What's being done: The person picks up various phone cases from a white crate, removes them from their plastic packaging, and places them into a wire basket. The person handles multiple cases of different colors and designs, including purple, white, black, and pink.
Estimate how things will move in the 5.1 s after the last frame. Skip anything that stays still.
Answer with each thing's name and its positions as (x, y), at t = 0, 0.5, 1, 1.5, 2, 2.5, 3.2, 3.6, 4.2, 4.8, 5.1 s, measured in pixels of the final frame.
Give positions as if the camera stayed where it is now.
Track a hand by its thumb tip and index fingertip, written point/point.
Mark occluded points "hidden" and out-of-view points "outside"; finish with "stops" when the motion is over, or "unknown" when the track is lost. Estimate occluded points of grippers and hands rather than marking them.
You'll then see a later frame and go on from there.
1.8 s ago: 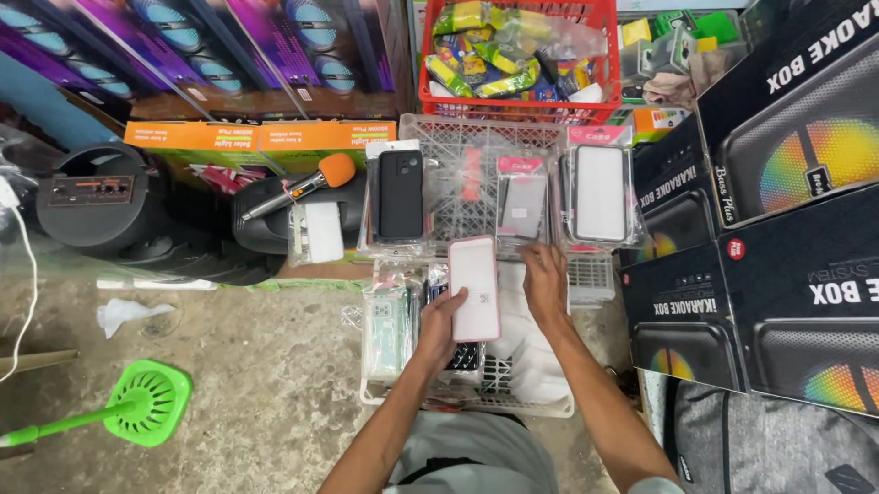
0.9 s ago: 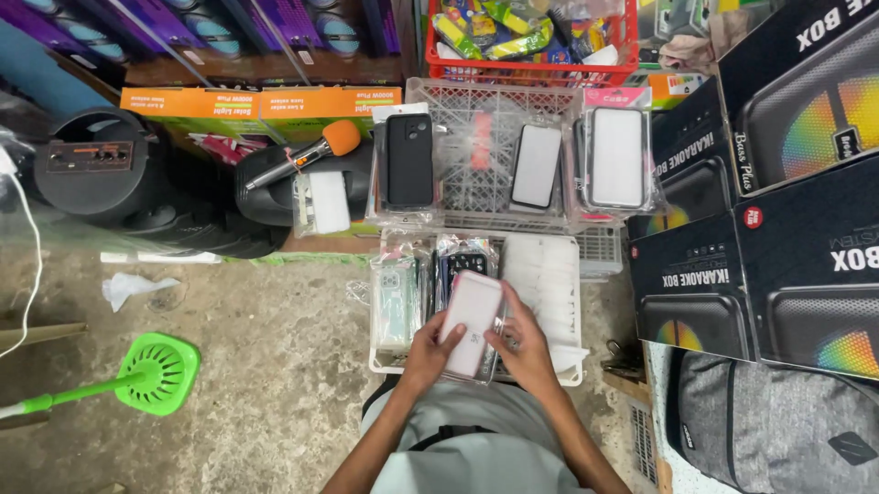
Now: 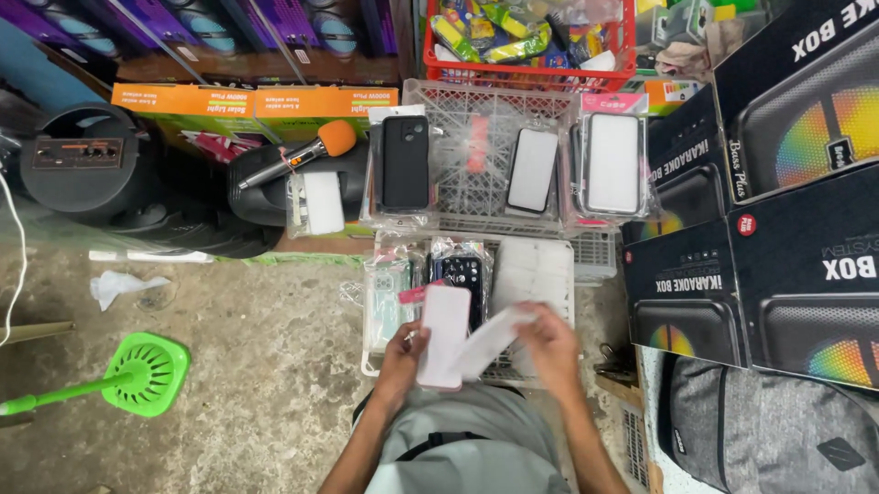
pink-edged phone case: (444, 336) (424, 334) (425, 334) (436, 256) (417, 155) (416, 156) (403, 162) stops
clear plastic sleeve with pink header: (433, 327) (433, 339) (429, 331) (436, 248) (415, 149) (416, 150) (403, 158) stops
black quilted phone case: (532, 170) (532, 170) (532, 170) (532, 170) (532, 170) (532, 170) (532, 170) (538, 173) (471, 291) (464, 332) (460, 330)
white foam insert: (489, 343) (508, 313) (508, 309) hidden hidden hidden hidden hidden hidden hidden hidden
white foam insert: (532, 170) (532, 170) (532, 170) (532, 170) (532, 170) (532, 170) (532, 170) (538, 173) (472, 288) (464, 331) (460, 329)
left hand: (427, 332)/(431, 327) (414, 339)/(403, 322) (415, 342)/(391, 300) (422, 264)/(400, 218) (400, 151)/(388, 119) (403, 148)/(387, 126) (379, 163)/(352, 141) (366, 282)/(361, 259) (453, 276)/(486, 285) (435, 312)/(478, 320) (438, 313)/(453, 307)
right hand: (515, 330)/(517, 309) (514, 296)/(514, 289) (516, 306)/(508, 284) (467, 250)/(469, 222) (424, 150)/(445, 118) (418, 150)/(441, 119) (503, 191)/(522, 148) (528, 219)/(521, 202) (487, 345)/(478, 332) (477, 334)/(496, 286) (466, 336)/(479, 291)

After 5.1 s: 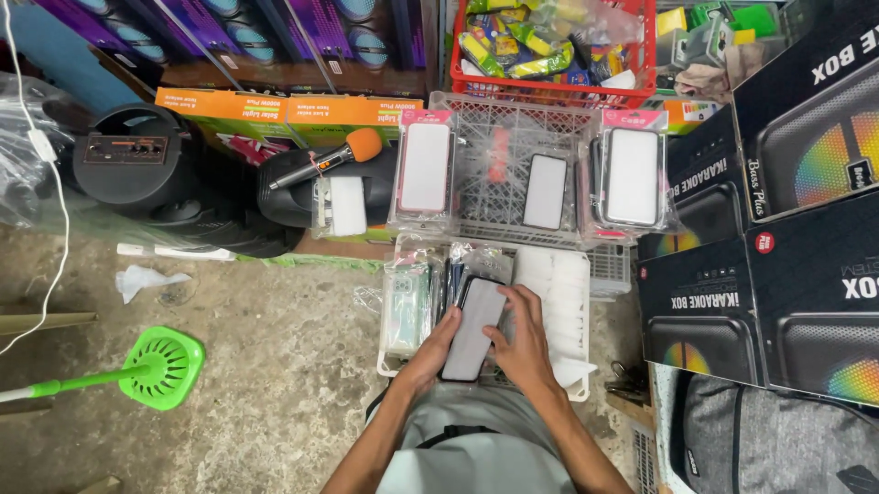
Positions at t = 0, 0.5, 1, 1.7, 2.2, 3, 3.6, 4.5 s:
black quilted phone case: (474, 329) (472, 337) (447, 322) (452, 328) (459, 289) (428, 161) (425, 154) (425, 154)
plain black phone case: (545, 191) (545, 191) (545, 191) (545, 191) (545, 191) (545, 191) (545, 184) (489, 302)
white foam insert: (474, 329) (477, 339) (544, 304) (525, 315) hidden hidden hidden hidden
white foam insert: (545, 191) (545, 191) (545, 191) (545, 191) (545, 191) (545, 191) (545, 184) (489, 302)
left hand: (455, 309)/(468, 306) (463, 322)/(476, 318) (427, 299)/(467, 318) (451, 315)/(461, 306) (448, 286)/(434, 253) (412, 164)/(402, 143) (415, 264)/(423, 247) (462, 275)/(487, 270)
right hand: (482, 332)/(497, 288) (495, 326)/(508, 304) (581, 299)/(583, 293) (531, 304)/(537, 285) (479, 287)/(493, 249) (473, 163)/(489, 139) (518, 206)/(548, 179) (472, 336)/(511, 296)

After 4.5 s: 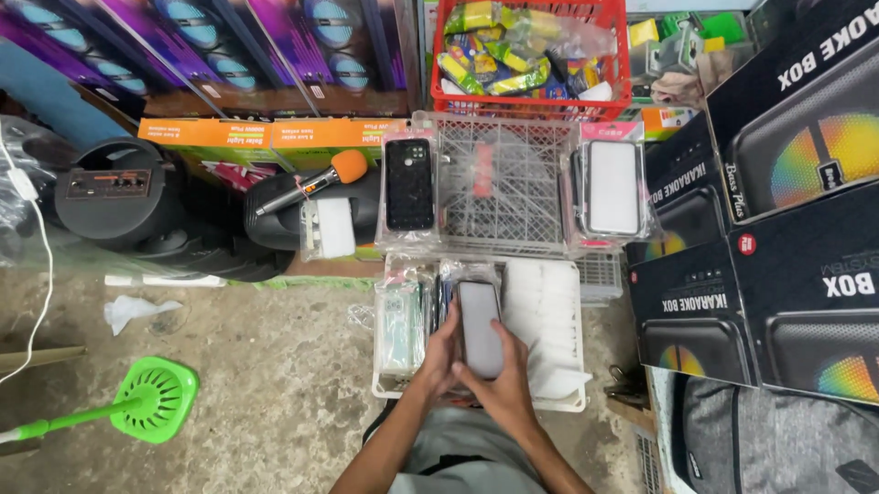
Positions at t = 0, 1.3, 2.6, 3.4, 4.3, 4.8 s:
plain black phone case: (479, 327) (437, 362) (477, 336) (408, 187) (410, 182) (404, 179)
white foam insert: (479, 327) (533, 310) hidden hidden hidden hidden
left hand: (450, 303)/(475, 295) (419, 330)/(445, 332) (470, 355)/(461, 321) (385, 199)/(375, 181) (394, 193)/(379, 179) (478, 187)/(485, 174)
right hand: (463, 365)/(500, 321) (554, 314)/(562, 295) (492, 330)/(510, 304) (414, 190)/(428, 150) (451, 199)/(458, 173) (628, 207)/(650, 186)

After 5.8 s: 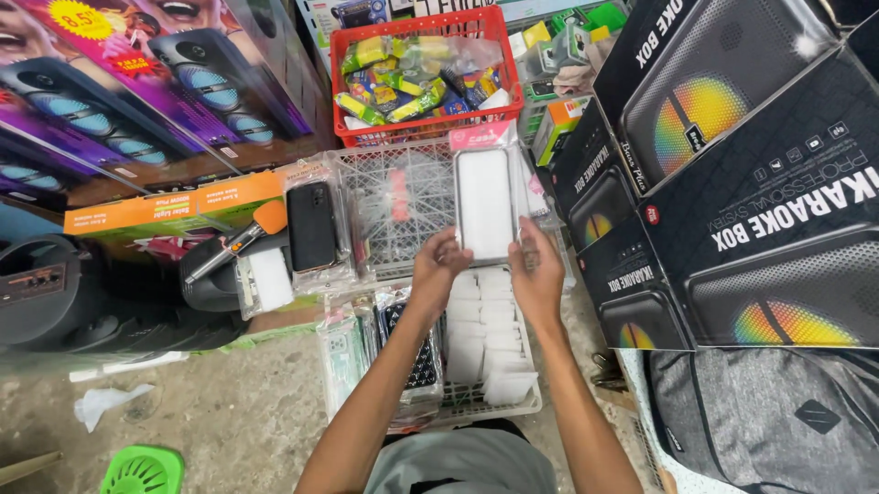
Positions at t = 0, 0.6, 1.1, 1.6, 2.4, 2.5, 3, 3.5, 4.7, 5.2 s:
gray-edged phone case in pink-topped sleeve: (485, 202) (398, 343) (399, 384) (403, 388) (376, 393) (376, 394) (404, 374) (421, 253) (386, 227) (386, 227)
white translucent phone case in sleeve: hidden (489, 197) (489, 197) (489, 197) (489, 197) (489, 197) (489, 197) (489, 197) (487, 180) (481, 197)
white foam insert: (485, 204) (392, 348) (389, 393) (399, 400) (453, 367) (448, 372) hidden hidden hidden hidden
white foam insert: hidden (489, 197) (489, 197) (489, 197) (489, 197) (489, 197) (489, 197) (489, 197) (487, 180) (481, 197)
left hand: (469, 255)/(457, 231) (367, 358)/(404, 350) (373, 400)/(396, 391) (379, 409)/(388, 408) (346, 400)/(363, 393) (349, 402)/(364, 392) (383, 382)/(391, 371) (395, 314)/(383, 297) (480, 213)/(480, 206) (471, 227)/(476, 231)
right hand: (511, 248)/(520, 220) (420, 390)/(426, 353) (395, 436)/(396, 340) (381, 430)/(409, 361) (459, 361)/(458, 349) (453, 363)/(450, 352) (436, 374)/(431, 362) (427, 278)/(438, 241) (498, 216)/(515, 189) (539, 235)/(551, 213)

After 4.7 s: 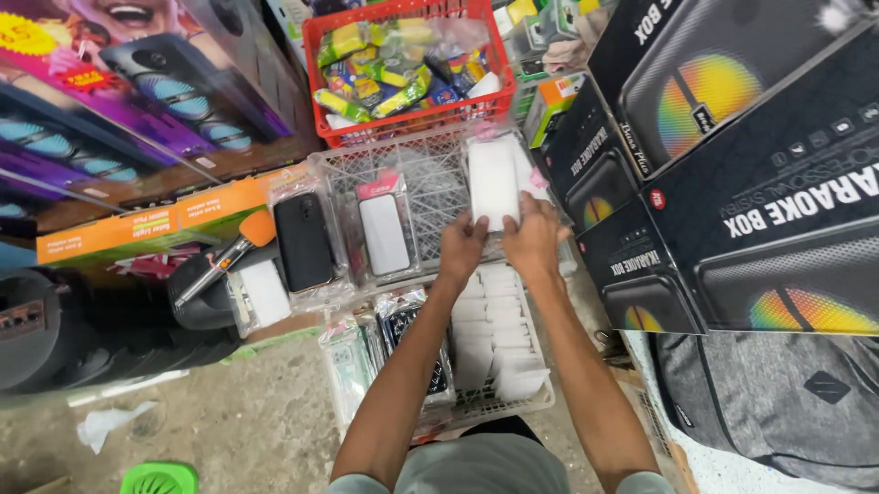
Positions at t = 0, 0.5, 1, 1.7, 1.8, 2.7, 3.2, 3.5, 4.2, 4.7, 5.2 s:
white translucent phone case in sleeve: (493, 184) (487, 203) (473, 324) (387, 414) (388, 414) (356, 408) (359, 412) (390, 396) (392, 252) (377, 241) (377, 241)
white foam insert: (493, 184) (487, 203) (470, 323) (381, 423) (381, 424) (468, 348) (464, 380) hidden hidden hidden hidden
left hand: (486, 218)/(485, 209) (477, 234)/(482, 236) (459, 365)/(447, 331) (372, 408)/(387, 381) (373, 407)/(385, 385) (334, 400)/(344, 385) (338, 404)/(350, 387) (382, 390)/(381, 370) (380, 381)/(382, 364) (379, 387)/(383, 371) (437, 353)/(446, 340)
right hand: (506, 221)/(522, 192) (550, 238)/(562, 215) (509, 369)/(505, 313) (400, 459)/(394, 352) (399, 459)/(389, 359) (492, 334)/(499, 304) (474, 367)/(469, 356) (466, 360)/(460, 347) (406, 253)/(406, 241) (421, 226)/(436, 183) (508, 216)/(537, 175)

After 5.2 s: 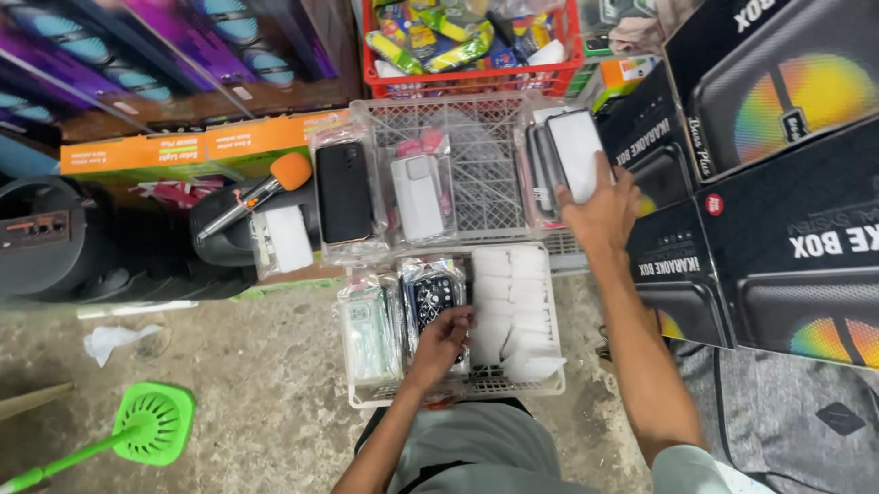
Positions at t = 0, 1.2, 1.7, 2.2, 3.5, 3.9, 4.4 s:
clear purple-edged phone case: (580, 155) (433, 374) (407, 388) (384, 385) (435, 195) (417, 194) (417, 195)
white foam insert: (580, 155) (433, 373) (419, 396) (487, 344) hidden hidden hidden
left hand: (464, 322)/(473, 310) (411, 357)/(450, 363) (395, 368)/(421, 351) (364, 361)/(385, 341) (438, 251)/(412, 241) (438, 262)/(415, 254) (473, 272)/(471, 260)
right hand: (561, 192)/(602, 152) (441, 387)/(444, 321) (432, 385)/(445, 358) (493, 338)/(486, 317) (446, 184)/(457, 158) (432, 200)/(445, 167) (538, 197)/(596, 146)

